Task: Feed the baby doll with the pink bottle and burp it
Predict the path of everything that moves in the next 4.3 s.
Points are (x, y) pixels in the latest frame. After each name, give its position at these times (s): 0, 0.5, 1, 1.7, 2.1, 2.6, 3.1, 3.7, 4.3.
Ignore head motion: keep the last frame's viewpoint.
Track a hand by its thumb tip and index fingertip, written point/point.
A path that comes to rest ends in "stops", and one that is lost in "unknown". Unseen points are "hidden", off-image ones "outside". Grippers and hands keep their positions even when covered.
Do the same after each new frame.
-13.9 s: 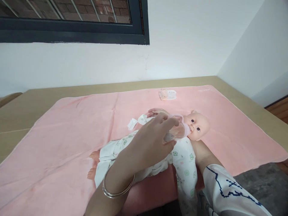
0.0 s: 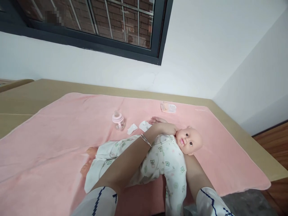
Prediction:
pink baby bottle: (119, 121) (119, 121) (119, 121) (119, 121) (119, 121) (118, 124) (149, 110) (180, 123) (181, 123)
clear bottle cap: hidden hidden (191, 130) (189, 128) (152, 114) (114, 116) hidden hidden hidden

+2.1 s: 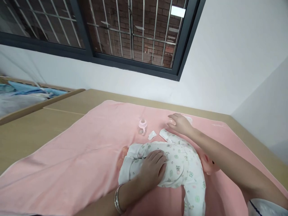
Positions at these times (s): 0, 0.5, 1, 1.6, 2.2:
pink baby bottle: (143, 127) (142, 129) (169, 119) (197, 134) (197, 135)
clear bottle cap: (172, 122) (141, 121) hidden hidden hidden
right hand: (168, 123)/(167, 116) (140, 125)/(141, 122) (172, 118)/(170, 113) (199, 135)/(197, 131) (210, 137)/(210, 136)

